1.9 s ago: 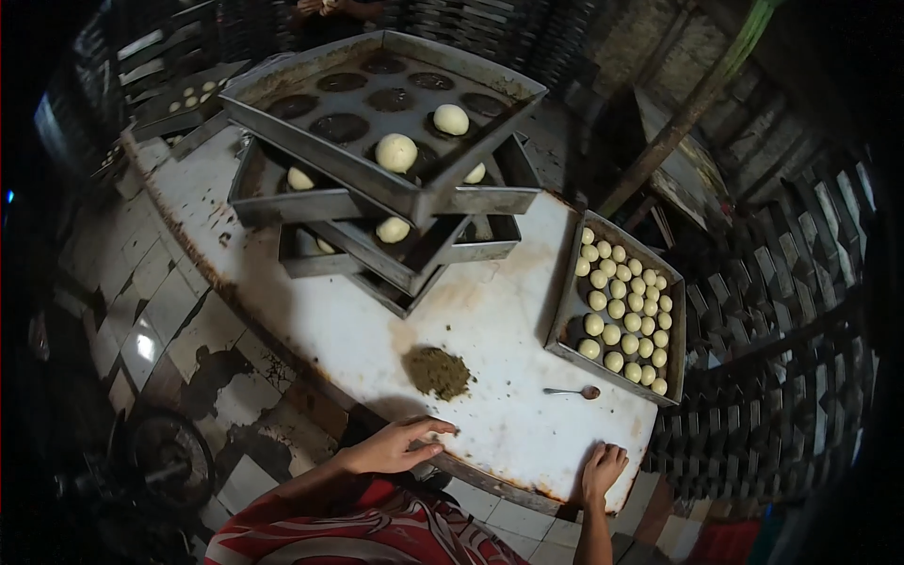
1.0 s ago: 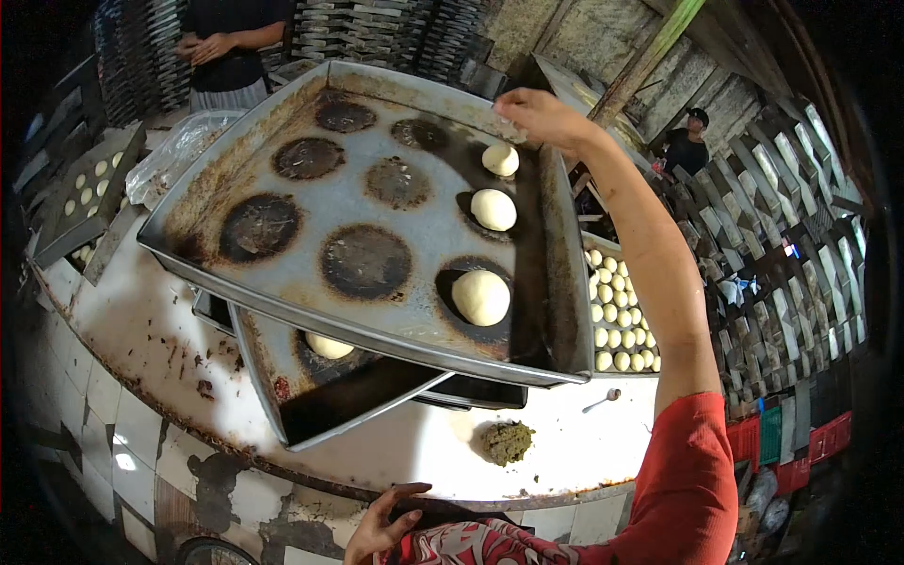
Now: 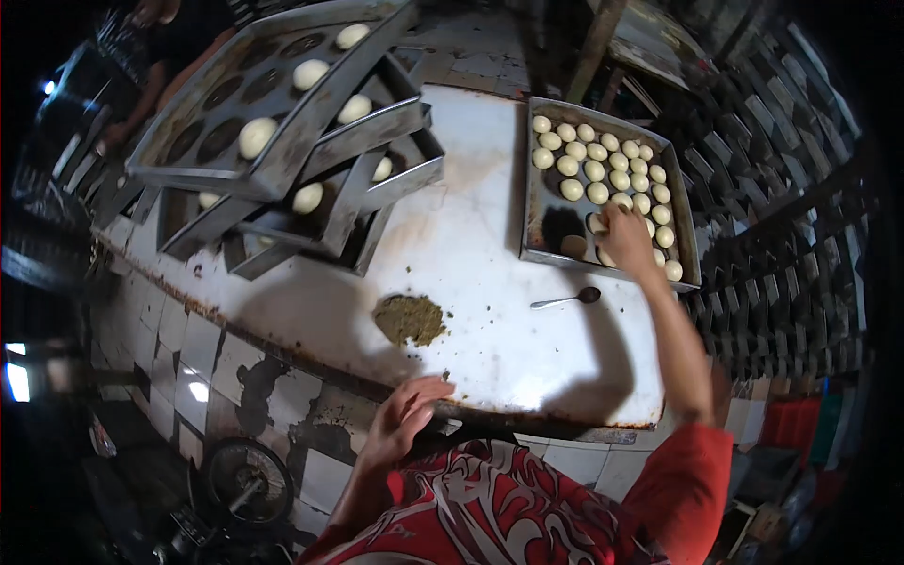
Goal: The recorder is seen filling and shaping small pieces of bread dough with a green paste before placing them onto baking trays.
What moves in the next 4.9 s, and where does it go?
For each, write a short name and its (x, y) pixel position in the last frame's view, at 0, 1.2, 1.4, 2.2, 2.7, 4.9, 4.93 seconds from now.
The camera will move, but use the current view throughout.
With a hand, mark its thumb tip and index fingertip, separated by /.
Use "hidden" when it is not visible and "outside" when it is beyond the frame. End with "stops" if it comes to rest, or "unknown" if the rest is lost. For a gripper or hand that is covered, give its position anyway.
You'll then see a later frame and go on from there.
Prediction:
pale dough ball: (597, 223) (413, 426) (429, 384) (544, 362) hidden (226, 126) (226, 126)
pale dough ball: (572, 188) (572, 188) (572, 188) (572, 188) (572, 188) (450, 411) (447, 414)
left hand: (425, 409)/(434, 376) (417, 430)/(419, 407) (429, 390)/(438, 365) (541, 355)/(548, 332) (478, 376)/(468, 339) (417, 391)/(425, 369) (420, 403)/(428, 382)
right hand: (597, 242)/(597, 234) (458, 331)/(463, 322) (476, 343)/(475, 316) (530, 404)/(537, 383) (540, 379)/(542, 374) (422, 385)/(428, 378) (424, 359)/(432, 358)

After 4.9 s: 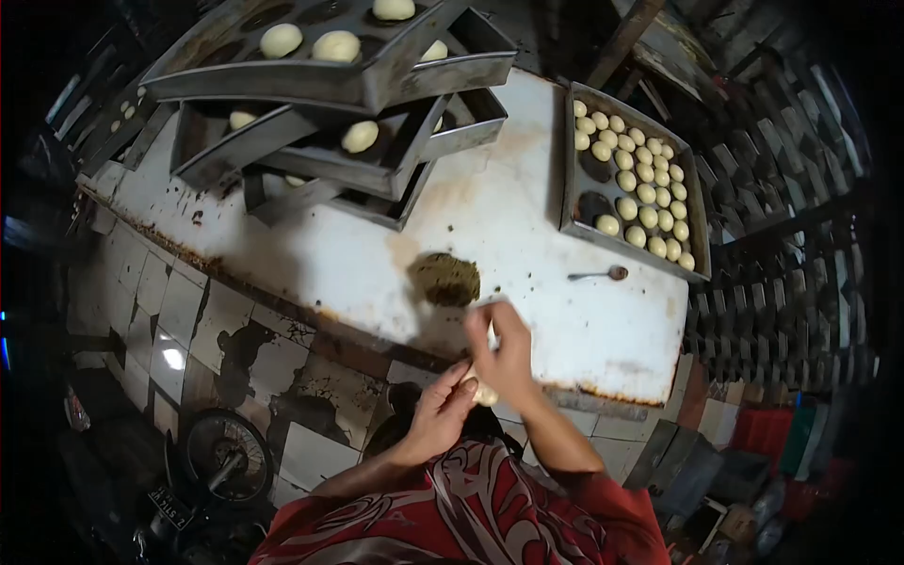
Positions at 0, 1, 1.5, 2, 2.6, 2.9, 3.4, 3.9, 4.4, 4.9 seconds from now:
pale dough ball: (482, 387) (534, 327) (562, 326) (559, 332) (553, 343) (548, 351) (308, 6) stops
pale dough ball: (602, 150) (602, 150) (602, 150) (602, 150) (602, 150) (602, 150) (603, 143) (605, 137) (533, 261) (405, 440)
left hand: (458, 374)/(465, 352) (521, 336)/(531, 323) (568, 333)/(577, 302) (540, 348)/(569, 310) (453, 406)/(459, 374) (389, 368)/(400, 338) (315, 318)/(350, 299) (412, 343)/(426, 329) (440, 347)/(457, 331) (412, 425)/(405, 412)
right hand: (472, 326)/(477, 326) (543, 362)/(552, 330) (573, 354)/(577, 337) (552, 347)/(554, 336) (565, 355)/(570, 342) (551, 364)/(519, 337) outside (595, 159)/(592, 149) (466, 384)/(468, 369) (480, 286)/(483, 270)

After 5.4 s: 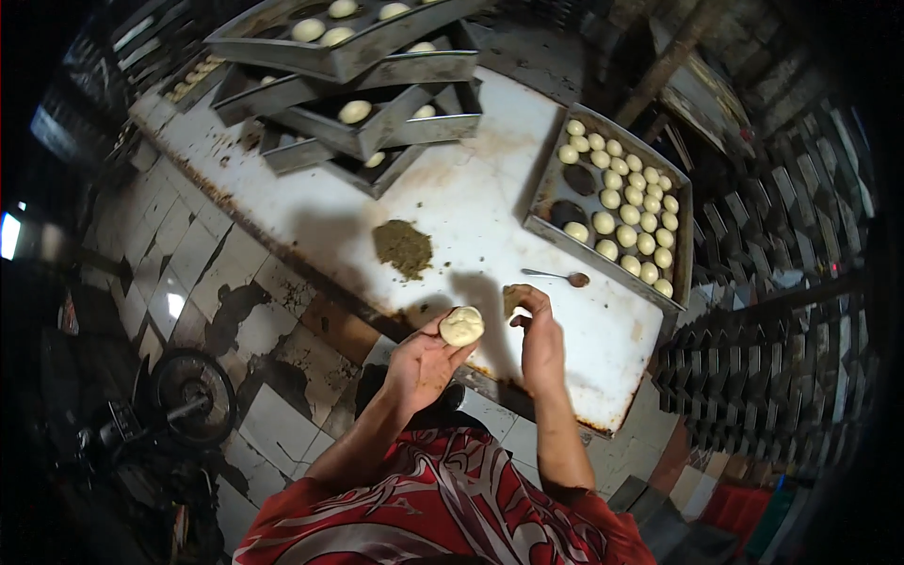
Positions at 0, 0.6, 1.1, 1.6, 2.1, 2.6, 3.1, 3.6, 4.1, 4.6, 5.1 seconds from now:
pale dough ball: (460, 326) (482, 303) hidden hidden hidden hidden (266, 29) stops
pale dough ball: (575, 232) (575, 232) (575, 232) (575, 232) (575, 232) (575, 232) (575, 232) (575, 232) (534, 221) (348, 365) (384, 366)
left hand: (440, 329)/(460, 311) (482, 311)/(499, 275) (523, 340)/(547, 320) (329, 325)/(326, 299) (345, 283)/(363, 269) (294, 229)/(314, 217) (306, 255)/(336, 240) (361, 306)/(380, 303) (342, 307)/(375, 297) (334, 364)/(360, 343) (399, 386)/(392, 370)
right hand: (522, 308)/(508, 296) (493, 302)/(499, 294) (558, 364)/(552, 355) (558, 316)/(558, 322) (516, 356)/(522, 353) (260, 24)/(279, 18) outside (584, 185)/(583, 180) (521, 250)/(541, 240) (397, 274)/(417, 260) (423, 283)/(434, 272)

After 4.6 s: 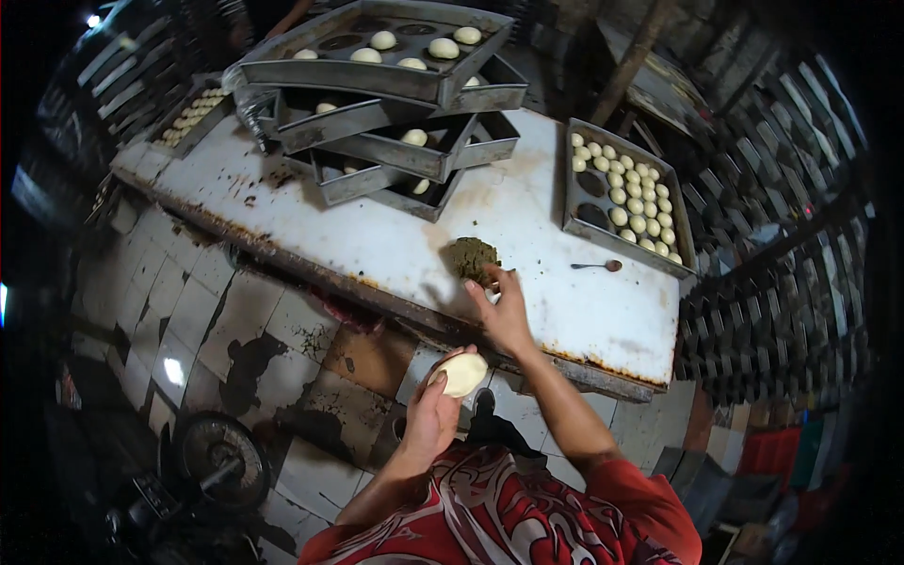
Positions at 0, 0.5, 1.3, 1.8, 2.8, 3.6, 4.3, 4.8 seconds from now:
pale dough ball: (459, 374) (469, 375) (545, 298) (589, 325) (607, 374) (402, 24) stops
pale dough ball: (619, 216) (619, 216) (619, 216) (619, 216) (619, 216) (625, 218) (631, 220) (487, 368)
left hand: (444, 377)/(462, 352) (487, 390)/(477, 377) (537, 285)/(553, 269) (582, 339)/(590, 308) (415, 288)/(430, 274) (342, 264)/(361, 260) (471, 305)/(480, 295) (474, 381)/(480, 364)
right hand: (477, 285)/(486, 270) (482, 293)/(489, 283) (566, 288)/(572, 273) (611, 330)/(606, 326) (604, 331)/(608, 336) outside (624, 230)/(630, 224) (482, 309)/(487, 313)

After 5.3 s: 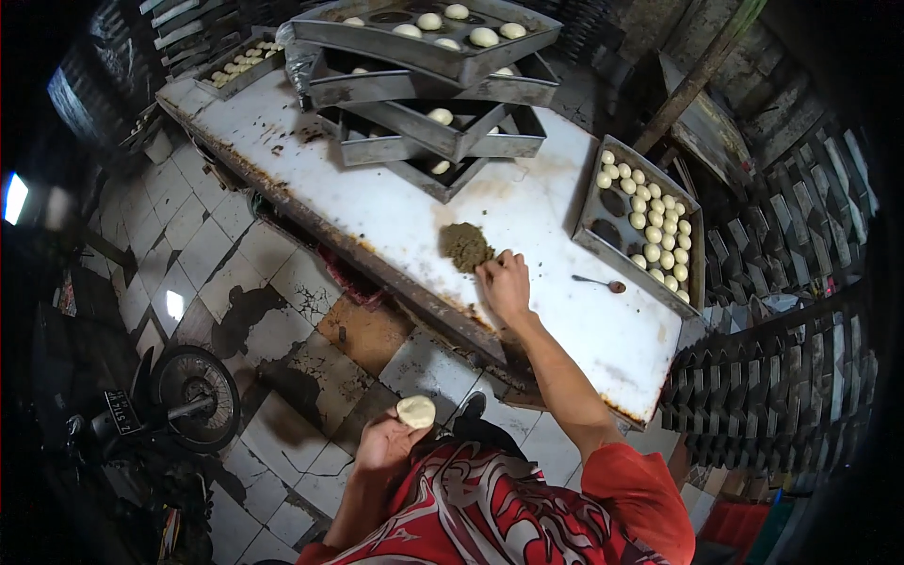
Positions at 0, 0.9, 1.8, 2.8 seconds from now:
pale dough ball: (415, 411) (562, 261) hidden (381, 14)
left hand: (409, 422)/(417, 402) (540, 293)/(554, 266) (478, 349)/(495, 334) (310, 195)/(331, 188)
right hand: (484, 269)/(487, 267) (536, 323)/(542, 312) (550, 323)/(553, 328) (371, 17)/(382, 11)

